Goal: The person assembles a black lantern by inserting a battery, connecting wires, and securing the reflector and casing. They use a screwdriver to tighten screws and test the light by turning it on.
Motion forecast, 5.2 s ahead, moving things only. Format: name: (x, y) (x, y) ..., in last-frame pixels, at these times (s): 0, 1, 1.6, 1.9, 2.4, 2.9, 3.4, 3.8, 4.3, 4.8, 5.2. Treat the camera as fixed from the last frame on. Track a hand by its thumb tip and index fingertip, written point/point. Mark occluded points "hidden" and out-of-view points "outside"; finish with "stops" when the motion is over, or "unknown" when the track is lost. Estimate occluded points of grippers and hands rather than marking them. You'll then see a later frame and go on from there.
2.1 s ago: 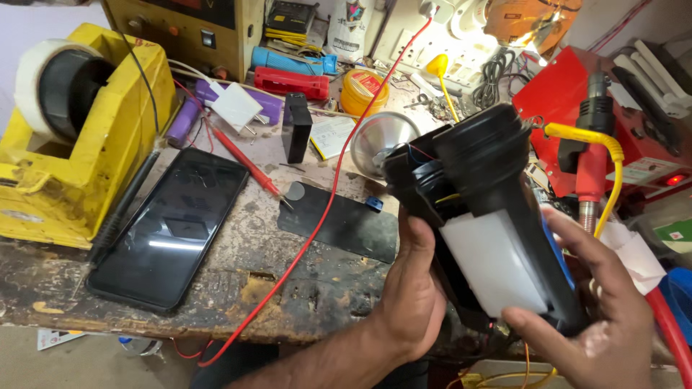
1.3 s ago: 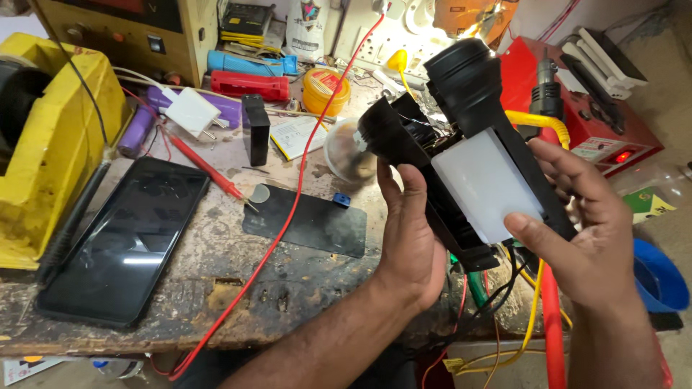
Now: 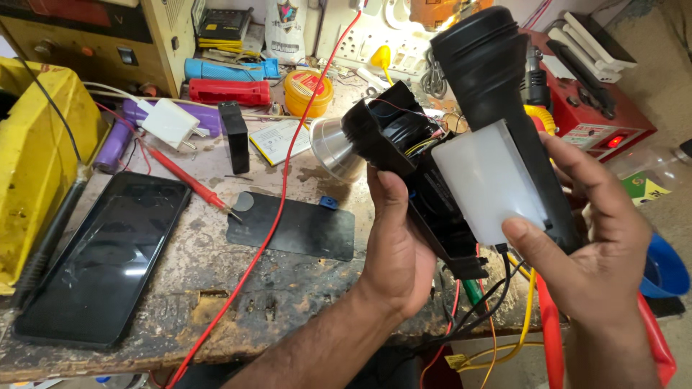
black lantern with white and blue panels: (467, 168) (464, 169) (463, 176) (459, 178) (454, 186) (463, 197) (464, 195) (474, 193) (483, 198) stops
silver cone reflector: (335, 148) (339, 145) (341, 146) (355, 145) (361, 155) (366, 162) (351, 166) (346, 154) (337, 149) (338, 151) (347, 159)
left hand: (381, 177)/(394, 133) (390, 174)/(409, 135) (396, 185)/(430, 137) (378, 170)/(447, 141) (383, 172)/(449, 154) (397, 178)/(457, 156) (400, 181)/(439, 160) (401, 179)/(465, 167) (385, 198)/(446, 170) (389, 203)/(448, 173) (392, 204)/(454, 174)
right hand: (504, 220)/(547, 142) (487, 244)/(531, 170) (465, 269)/(525, 188) (508, 271)/(522, 176) (473, 285)/(492, 151) (470, 281)/(511, 163) (475, 238)/(523, 123) (484, 245)/(541, 123) (473, 286)/(566, 149) (469, 285)/(582, 151) (469, 289)/(574, 151)

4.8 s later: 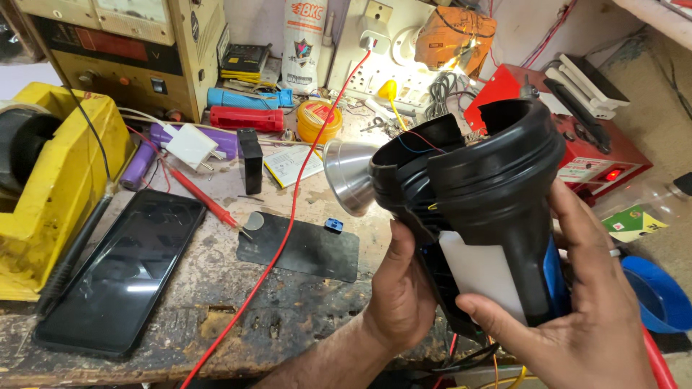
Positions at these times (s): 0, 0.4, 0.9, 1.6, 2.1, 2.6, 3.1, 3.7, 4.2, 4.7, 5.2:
black lantern with white and blue panels: (481, 221) (481, 222) (480, 230) (460, 217) (459, 220) (450, 223) (462, 229) (465, 219) (426, 219) (407, 199) (400, 195)
silver cone reflector: (348, 176) (357, 184) (368, 187) (356, 184) (368, 187) (361, 184) (369, 192) (379, 167) hidden hidden hidden
small metal clip on black wire: hidden hidden hidden hidden hidden hidden hidden hidden hidden (438, 310) (423, 304)
left hand: (393, 224)/(447, 198) (396, 224)/(452, 199) (409, 227)/(459, 195) (395, 206)/(462, 188) (389, 202)/(456, 195) (385, 205)/(446, 188) (413, 216)/(461, 197) (488, 233)/(456, 189) (398, 171)/(430, 186) (369, 138)/(415, 181) (360, 137)/(411, 162)
right hand: (467, 300)/(560, 180) (466, 304)/(554, 180) (462, 299)/(544, 181) (477, 264)/(507, 171) (478, 252)/(494, 166) (471, 267)/(493, 181) (497, 264)/(506, 191) (462, 286)/(524, 186) (500, 261)/(528, 201) (469, 285)/(447, 233) (479, 274)/(451, 230)

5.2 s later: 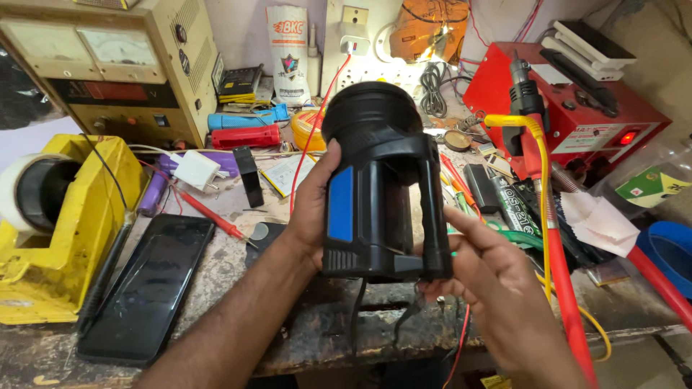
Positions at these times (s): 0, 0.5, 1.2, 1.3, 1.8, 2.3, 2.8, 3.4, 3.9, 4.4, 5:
black lantern with white and blue panels: (378, 189) (360, 174) (372, 176) (371, 178) (398, 175) (432, 192) (406, 189) (406, 195) (412, 202) (413, 197) (398, 188)
silver cone reflector: hidden hidden hidden hidden (365, 78) (411, 93) (447, 120) (442, 166) (444, 172) (448, 168) (426, 152)
small metal clip on black wire: (419, 292) (412, 272) (429, 251) (441, 286) stops
left hand: (332, 140)/(387, 155) (294, 137)/(371, 139) (316, 139)/(372, 147) (330, 144)/(375, 148) (402, 203)/(377, 114) (411, 260)/(406, 125) (406, 241)/(385, 124) (402, 259)/(386, 136) (408, 274)/(391, 130) (408, 273)/(386, 123) (399, 245)/(376, 124)
right hand: (458, 256)/(438, 216) (392, 299)/(438, 275) (423, 257)/(444, 253) (434, 265)/(437, 258) (502, 159)/(467, 139) (493, 56)/(405, 99) (458, 176)/(499, 136) (464, 216)/(459, 122) (474, 231)/(449, 101) (483, 225)/(431, 106) (469, 210)/(437, 72)

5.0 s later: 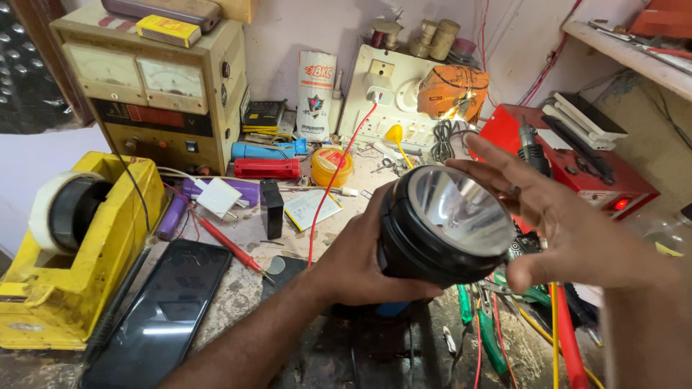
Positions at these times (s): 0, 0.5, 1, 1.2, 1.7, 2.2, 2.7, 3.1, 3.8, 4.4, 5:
black lantern with white and blue panels: (430, 240) (431, 242) (432, 241) (435, 239) (426, 235) (401, 210) (447, 215) (437, 224) (440, 243) (444, 246) (448, 242)
silver cone reflector: (460, 211) (447, 201) (449, 199) (454, 197) (442, 191) (408, 148) (474, 158) (451, 181) (457, 216) (472, 222) (543, 158)
left hand: (431, 295)/(411, 179) (436, 290)/(410, 182) (432, 294)/(412, 185) (439, 300)/(415, 179) (436, 279)/(414, 187) (437, 229)/(368, 176) (456, 277)/(402, 166) (457, 293)/(413, 176) (444, 309)/(414, 173) (445, 316)/(417, 167) (442, 313)/(421, 172)
right hand: (509, 272)/(472, 143) (460, 262)/(462, 166) (466, 238)/(465, 165) (469, 234)/(466, 163) (470, 278)/(498, 163) (366, 282)/(447, 209) (397, 281)/(446, 215) (391, 296)/(413, 235) (512, 341)/(529, 176) (485, 292)/(474, 150) (627, 182)/(576, 69)

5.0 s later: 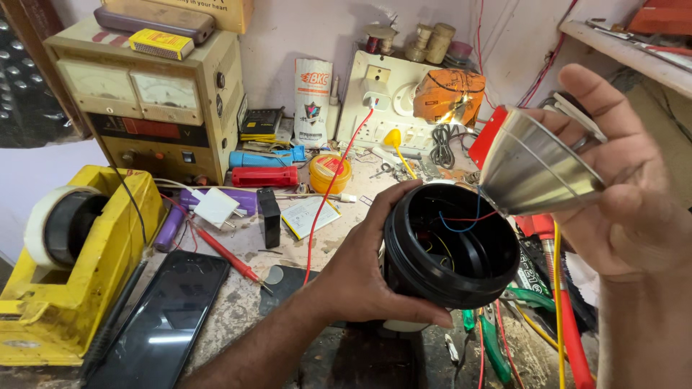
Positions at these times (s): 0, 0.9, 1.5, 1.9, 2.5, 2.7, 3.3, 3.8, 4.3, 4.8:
black lantern with white and blue panels: (443, 254) (448, 257) (446, 258) (441, 262) (442, 261) (440, 259) (440, 263) (448, 261) (441, 258) (399, 218)
silver cone reflector: (535, 168) (574, 160) (507, 198) (507, 219) (472, 231) (458, 232) (464, 237) (468, 238) (459, 220) (402, 134)
left hand: (439, 327)/(415, 182) (440, 329)/(416, 185) (433, 334)/(430, 184) (431, 317)/(435, 190) (441, 309)/(398, 155) (445, 318)/(405, 166) (456, 330)/(419, 189) (463, 326)/(431, 188) (416, 318)/(398, 211) (360, 195)/(403, 199)
right hand: (619, 192)/(565, 77) (679, 189)/(612, 107) (582, 229)/(539, 119) (531, 275)/(528, 125) (486, 299)/(456, 165) (469, 297)/(445, 177) (489, 309)/(461, 166) (520, 310)/(495, 184) (410, 321)/(418, 270) (379, 258)/(445, 196)

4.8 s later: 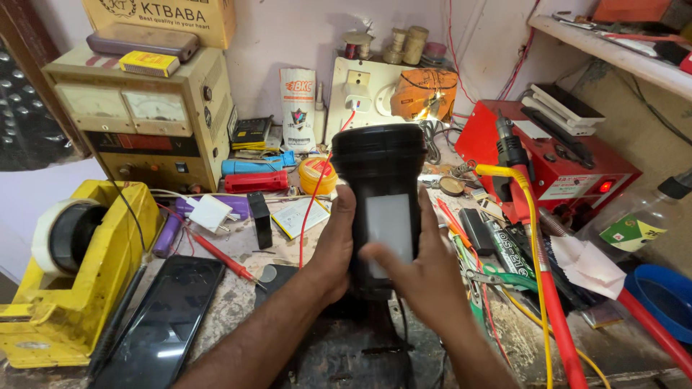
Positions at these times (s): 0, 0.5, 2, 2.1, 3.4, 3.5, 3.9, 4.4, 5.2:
black lantern with white and blue panels: (381, 207) (394, 209) (390, 221) (390, 223) (387, 251) (385, 253) (387, 253) (393, 252) (389, 248)
left hand: (341, 188)/(386, 191) (391, 228)/(307, 132) (341, 226)/(339, 151) (336, 221)/(339, 154) (314, 197)/(354, 194) (314, 197)/(353, 198) (326, 194)/(356, 199) (339, 195)/(361, 205) (337, 190)/(355, 191)
right hand: (363, 246)/(425, 184) (392, 275)/(433, 187) (425, 295)/(466, 202) (422, 296)/(466, 200) (386, 328)/(442, 242) (397, 304)/(445, 251) (399, 296)/(444, 248) (404, 300)/(441, 259) (450, 289)/(446, 261)

